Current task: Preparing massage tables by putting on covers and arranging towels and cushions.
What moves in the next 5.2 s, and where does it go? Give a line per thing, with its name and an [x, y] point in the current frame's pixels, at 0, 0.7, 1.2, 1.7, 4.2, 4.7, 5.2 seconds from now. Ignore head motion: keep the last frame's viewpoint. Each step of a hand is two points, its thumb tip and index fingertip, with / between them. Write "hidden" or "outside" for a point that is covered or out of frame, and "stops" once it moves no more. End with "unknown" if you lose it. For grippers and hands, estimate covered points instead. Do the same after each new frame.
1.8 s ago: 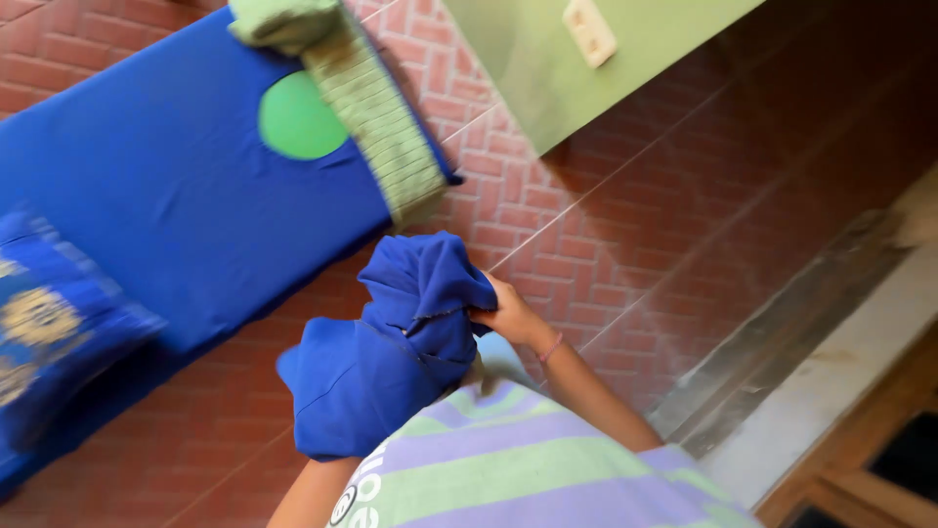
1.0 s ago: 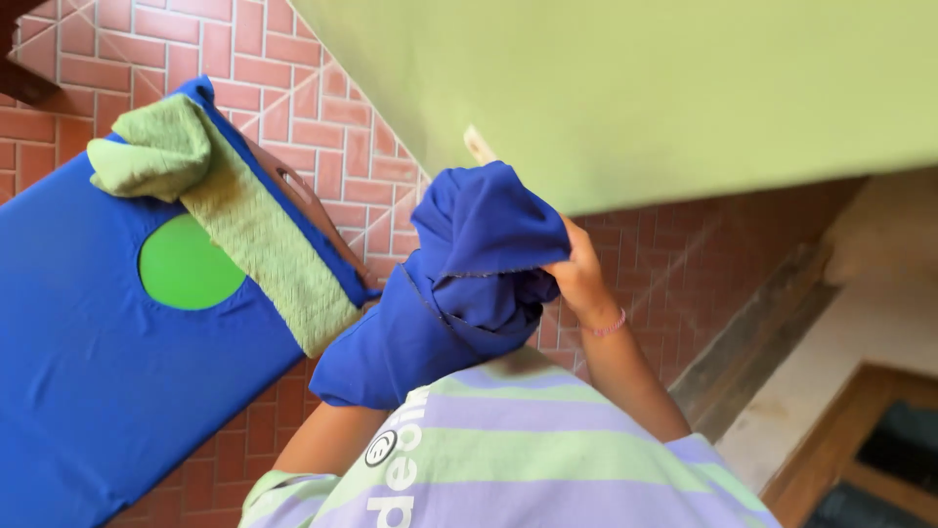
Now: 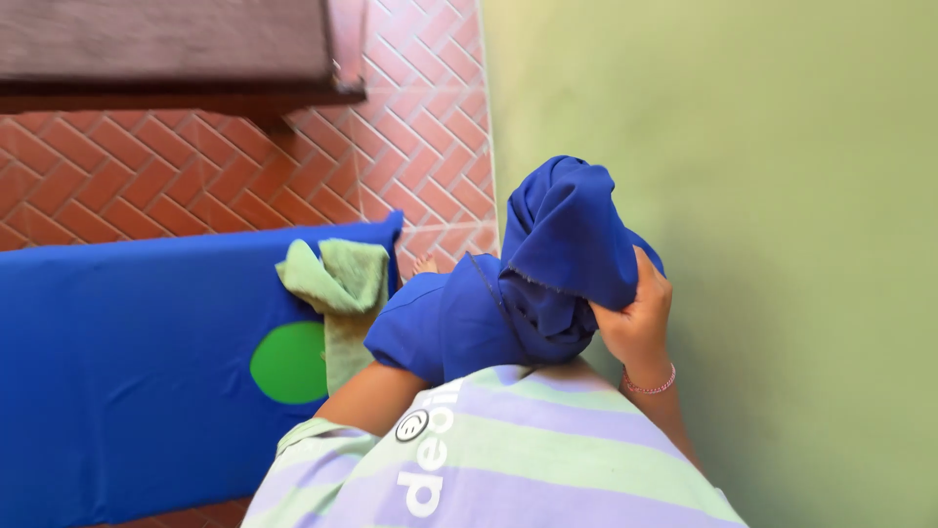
blue massage table cover with face hole: [528, 286] [184, 89] outside outside outside outside outside
left hand: [549, 309]/[550, 295] [148, 76]/[126, 46] outside outside outside outside outside
right hand: [590, 281]/[611, 246] [294, 24]/outside outside outside [181, 90]/[184, 83] unknown

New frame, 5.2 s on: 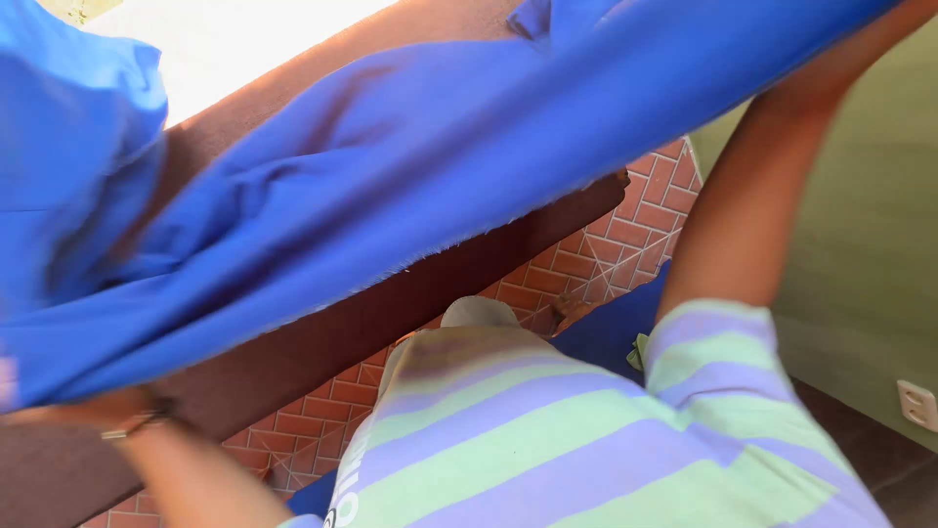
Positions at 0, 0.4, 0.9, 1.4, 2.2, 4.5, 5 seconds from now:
blue massage table cover with face hole: [366, 198] [402, 208] [399, 216] [394, 215] [377, 222] [353, 223] [369, 216]
left hand: [46, 331]/[56, 313] [259, 378]/[263, 376] [260, 356]/[267, 339] [312, 319]/[321, 313] [180, 364]/[197, 344] [108, 227]/[130, 211] [146, 186]/[165, 183]
right hand: outside [678, 243]/[665, 232] [641, 259]/[626, 259] [643, 245]/[627, 241] [685, 162]/[674, 151] unknown

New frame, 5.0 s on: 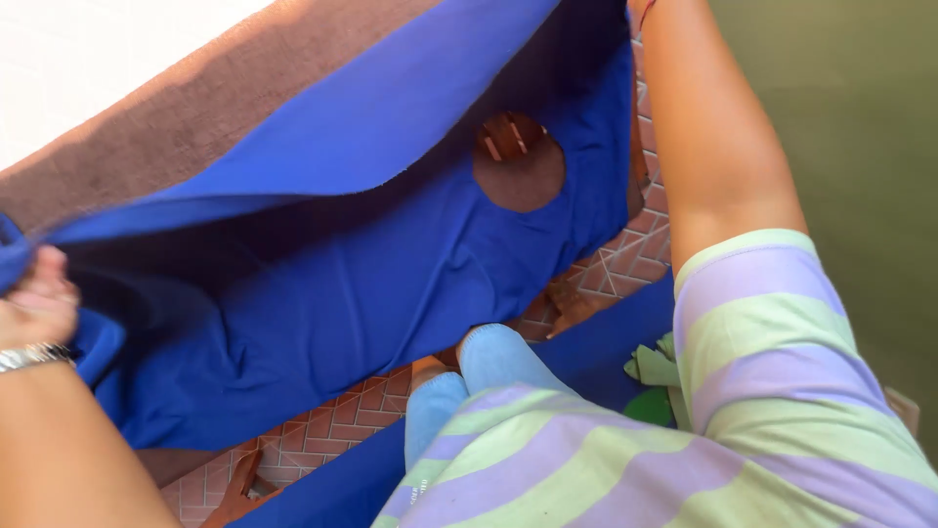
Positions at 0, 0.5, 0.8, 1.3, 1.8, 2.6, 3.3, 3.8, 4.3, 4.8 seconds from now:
blue massage table cover with face hole: [330, 249] [306, 193] [310, 199] [320, 225] [296, 227] stops
left hand: [9, 252]/[40, 239] [242, 218]/[183, 207] [331, 224]/[286, 209] [346, 291]/[302, 276] [342, 401]/[307, 395] outside outside outside outside outside

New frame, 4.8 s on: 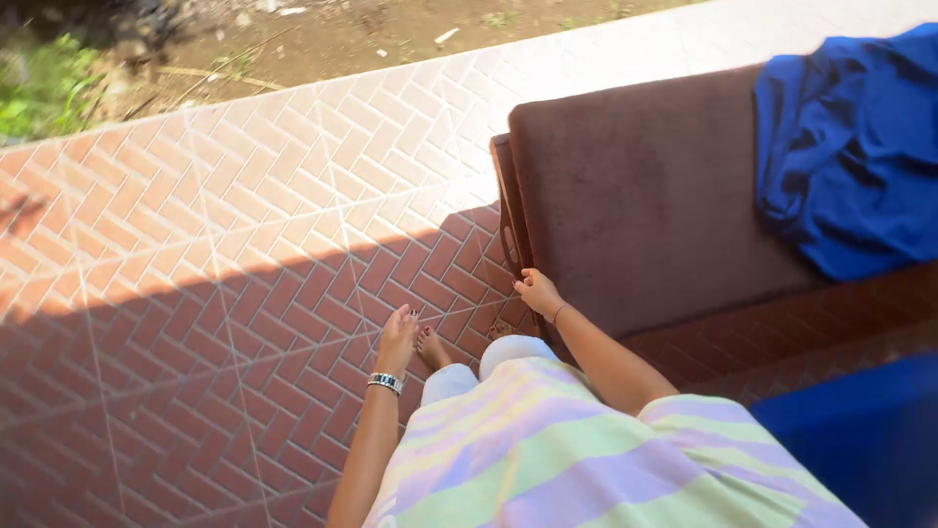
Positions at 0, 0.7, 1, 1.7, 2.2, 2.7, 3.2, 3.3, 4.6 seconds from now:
blue massage table cover with face hole: [862, 154] [862, 154] [862, 154] [839, 182] [828, 193] [820, 206] [805, 198] [794, 197] [864, 198]
left hand: [413, 317]/[408, 307] [543, 271]/[534, 264] [632, 272]/[614, 265] [682, 226]/[663, 220] [729, 199]/[708, 199] [800, 191]/[780, 212] [742, 111]/[743, 107] [683, 130]/[682, 126] [788, 154]/[792, 164]
right hand: [513, 286]/[519, 273] [638, 335]/[630, 335] [729, 292]/[715, 294] [778, 227]/[758, 228] [832, 224]/[815, 220] [898, 256]/[862, 239] [829, 263]/[801, 254] [796, 260]/[776, 255] [756, 314]/[733, 304]

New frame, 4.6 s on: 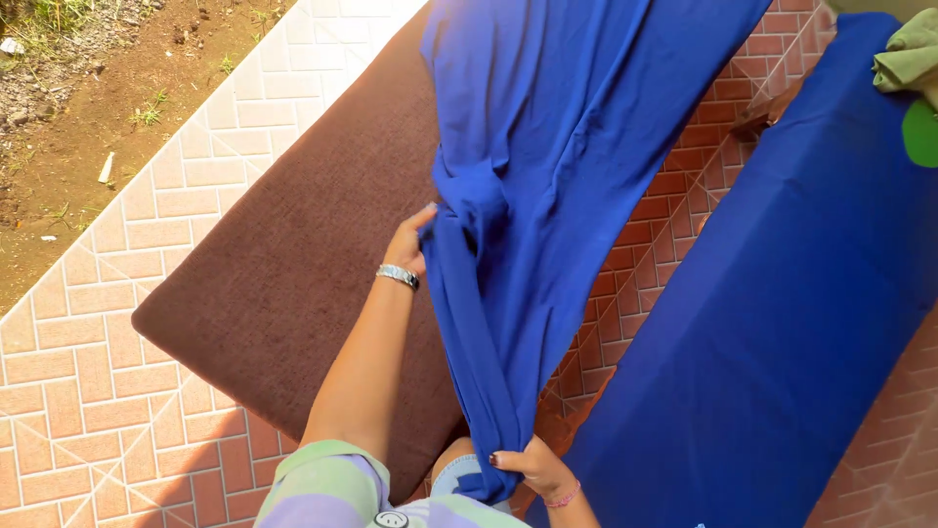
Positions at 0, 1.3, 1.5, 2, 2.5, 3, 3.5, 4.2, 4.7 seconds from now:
blue massage table cover with face hole: [564, 147] [325, 271] [299, 291] [308, 296] [306, 314] [317, 300] [363, 281] [439, 171] [439, 171]
left hand: [432, 207]/[446, 210] [183, 316]/[206, 308] [123, 286]/[138, 276] [102, 286]/[119, 285] [63, 293]/[61, 276] [75, 321]/[74, 323] [257, 392]/[212, 368] [460, 480]/[445, 455] [516, 408]/[501, 388]
right hand: [497, 451]/[484, 422] [460, 455]/[457, 446] [462, 470]/[462, 462] [474, 501]/[472, 494] [427, 506]/[428, 502] outside [411, 503]/[427, 491] outside/[583, 523] [660, 428]/[644, 413]

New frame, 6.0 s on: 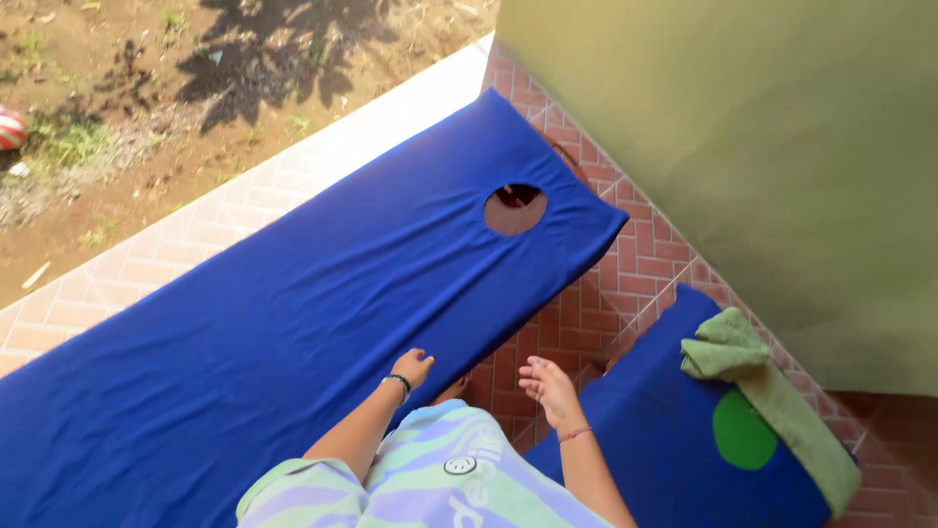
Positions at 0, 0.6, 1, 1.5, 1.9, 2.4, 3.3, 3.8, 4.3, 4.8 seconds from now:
blue massage table cover with face hole: [278, 330] [278, 330] [278, 330] [278, 330] [278, 330] [278, 330] [454, 229] [450, 230] [450, 237] [461, 232]
left hand: [437, 349]/[424, 342] [566, 263]/[550, 264] [579, 238]/[563, 243] [572, 197]/[557, 206] [634, 178]/[618, 192] [611, 227]/[604, 238] [599, 240]/[604, 241] [597, 220]/[599, 222] [603, 215]/[594, 217] [596, 225]/[592, 231]
right hand: [539, 358]/[531, 353] [659, 261]/[648, 262] [639, 188]/[629, 191] [652, 159]/[642, 164] [665, 126]/[658, 133] [618, 129]/[613, 136] [481, 88]/[485, 95] [473, 59]/[476, 58] [490, 62]/[490, 62] [473, 83]/[473, 89]

